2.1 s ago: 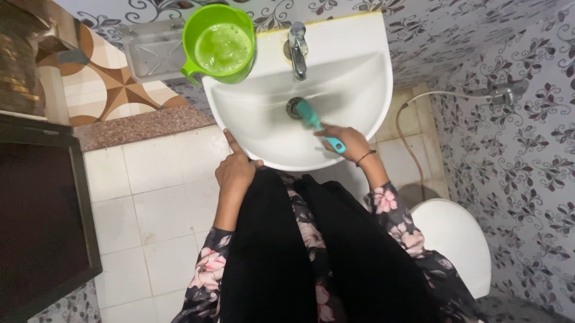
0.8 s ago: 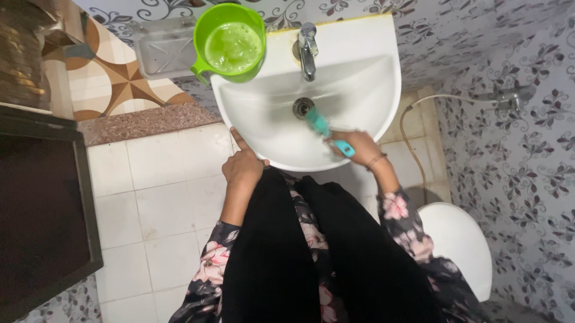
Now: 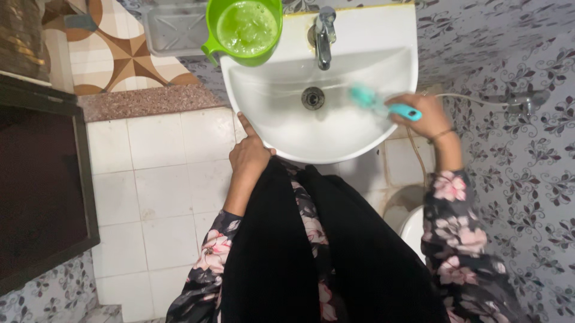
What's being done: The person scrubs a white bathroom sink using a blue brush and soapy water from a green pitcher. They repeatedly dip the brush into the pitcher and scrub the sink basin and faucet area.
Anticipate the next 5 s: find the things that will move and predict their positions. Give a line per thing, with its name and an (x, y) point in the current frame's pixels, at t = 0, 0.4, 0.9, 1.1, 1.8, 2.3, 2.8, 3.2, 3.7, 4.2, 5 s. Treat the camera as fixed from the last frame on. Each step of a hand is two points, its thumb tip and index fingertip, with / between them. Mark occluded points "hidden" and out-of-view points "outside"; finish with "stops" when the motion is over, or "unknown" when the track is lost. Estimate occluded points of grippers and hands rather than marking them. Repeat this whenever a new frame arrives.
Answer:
turquoise long-handled scrub brush: (385, 107) (385, 95) (330, 141) (363, 108) (324, 118) (303, 118) (283, 112) (286, 109) (287, 112) (308, 124) (352, 142)
right hand: (383, 121)/(379, 108) (380, 122)/(379, 113) (350, 146)/(344, 135) (353, 132)/(355, 119) (323, 131)/(323, 120) (307, 126)/(305, 114) (298, 125)/(291, 113) (291, 121)/(287, 108) (292, 123)/(289, 112) (303, 140)/(304, 128) (341, 158)/(345, 145)

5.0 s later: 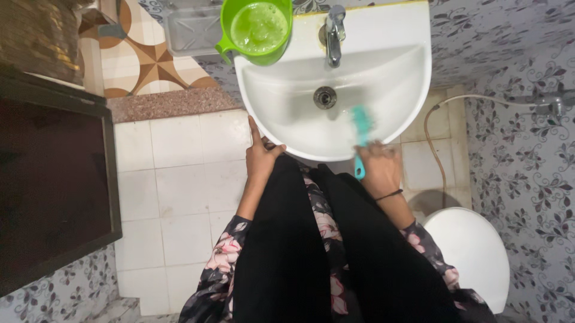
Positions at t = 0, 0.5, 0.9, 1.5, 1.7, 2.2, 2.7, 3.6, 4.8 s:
turquoise long-handled scrub brush: (362, 144) (351, 165) (386, 152) (336, 156) (368, 144) (374, 118) (343, 118) (289, 106) (354, 117)
right hand: (350, 160)/(355, 147) (362, 184)/(360, 167) (387, 166)/(387, 149) (347, 165)/(345, 156) (363, 152)/(366, 142) (351, 135)/(356, 126) (335, 130)/(339, 120) (302, 128)/(297, 115) (336, 136)/(343, 119)

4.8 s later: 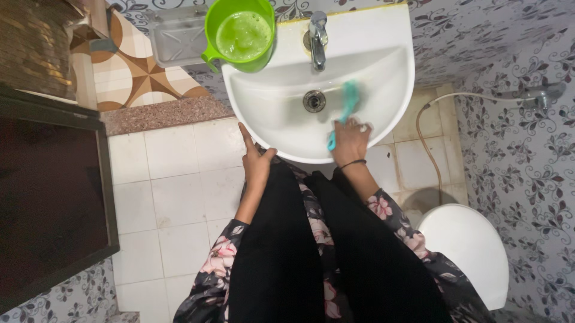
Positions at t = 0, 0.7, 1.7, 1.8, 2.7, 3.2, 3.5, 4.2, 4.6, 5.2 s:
turquoise long-handled scrub brush: (343, 119) (337, 125) (320, 114) (326, 113) (350, 132) (383, 139) (340, 155) (318, 145) (305, 137) (342, 116)
right hand: (327, 139)/(333, 122) (327, 141)/(332, 127) (325, 130)/(321, 121) (328, 127)/(323, 118) (356, 146)/(354, 134) (375, 145)/(372, 134) (359, 161)/(353, 150) (329, 156)/(325, 146) (318, 145)/(314, 139) (323, 130)/(326, 119)

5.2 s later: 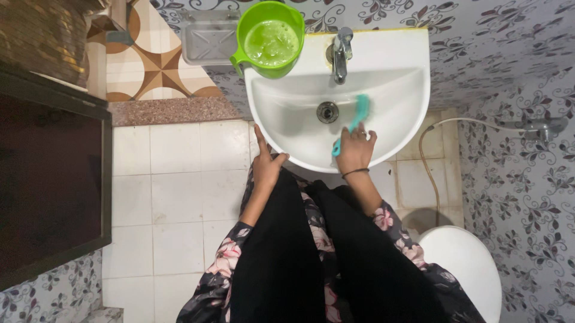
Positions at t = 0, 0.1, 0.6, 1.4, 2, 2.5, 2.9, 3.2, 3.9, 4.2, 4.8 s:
turquoise long-handled scrub brush: (352, 127) (330, 129) (298, 125) (364, 114) (343, 136) (344, 139) (314, 129) (306, 120) (314, 144) (349, 141) (330, 163)
right hand: (332, 140)/(336, 129) (322, 142)/(324, 132) (306, 138)/(305, 126) (348, 137)/(351, 121) (341, 143)/(343, 132) (337, 148)/(339, 136) (318, 138)/(312, 128) (322, 126)/(309, 118) (317, 155)/(315, 145) (331, 150)/(343, 140) (327, 175)/(326, 162)

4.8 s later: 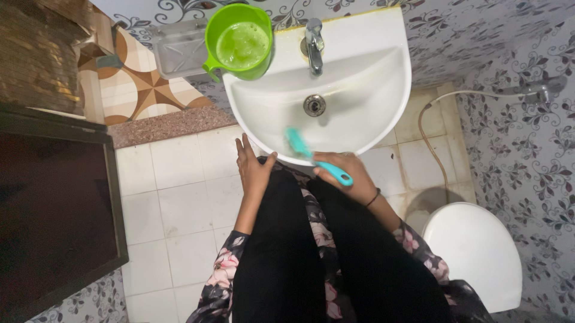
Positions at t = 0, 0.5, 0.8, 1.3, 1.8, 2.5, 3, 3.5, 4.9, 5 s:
turquoise long-handled scrub brush: (317, 161) (355, 154) (365, 154) (381, 122) (380, 80) (272, 44) (360, 54) (355, 69) (387, 71) (368, 77)
left hand: (275, 155)/(243, 136) (274, 154)/(242, 136) (274, 152)/(243, 136) (269, 144)/(232, 134) (245, 117)/(219, 117) (252, 116)/(227, 115) (250, 118)/(225, 117) (247, 120)/(223, 118) stops
right hand: (315, 174)/(314, 161) (347, 166)/(351, 152) (359, 167)/(362, 151) (377, 110)/(374, 104) (406, 88)/(394, 81) (284, 58)/(278, 44) (361, 67)/(363, 49) (354, 85)/(358, 67) (370, 87)/(376, 75) (359, 100)/(366, 87)

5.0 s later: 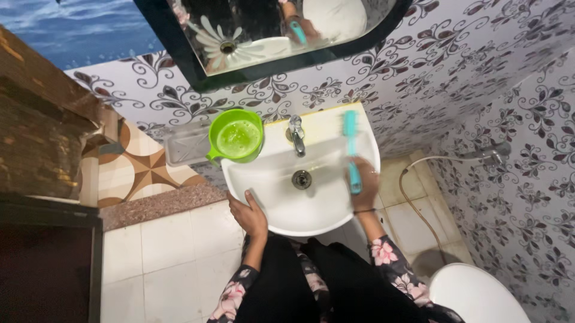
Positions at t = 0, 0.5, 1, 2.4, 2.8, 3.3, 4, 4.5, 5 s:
turquoise long-handled scrub brush: (352, 153) (339, 172) (357, 159) (358, 150) (355, 151) (360, 151) (375, 147) (374, 151) (361, 154)
right hand: (347, 171)/(351, 161) (335, 188)/(337, 175) (348, 181)/(353, 170) (383, 140)/(370, 143) (375, 139)/(361, 144) (388, 139)/(371, 145) (396, 133)/(384, 142) (390, 139)/(386, 145) (370, 146)/(369, 148)

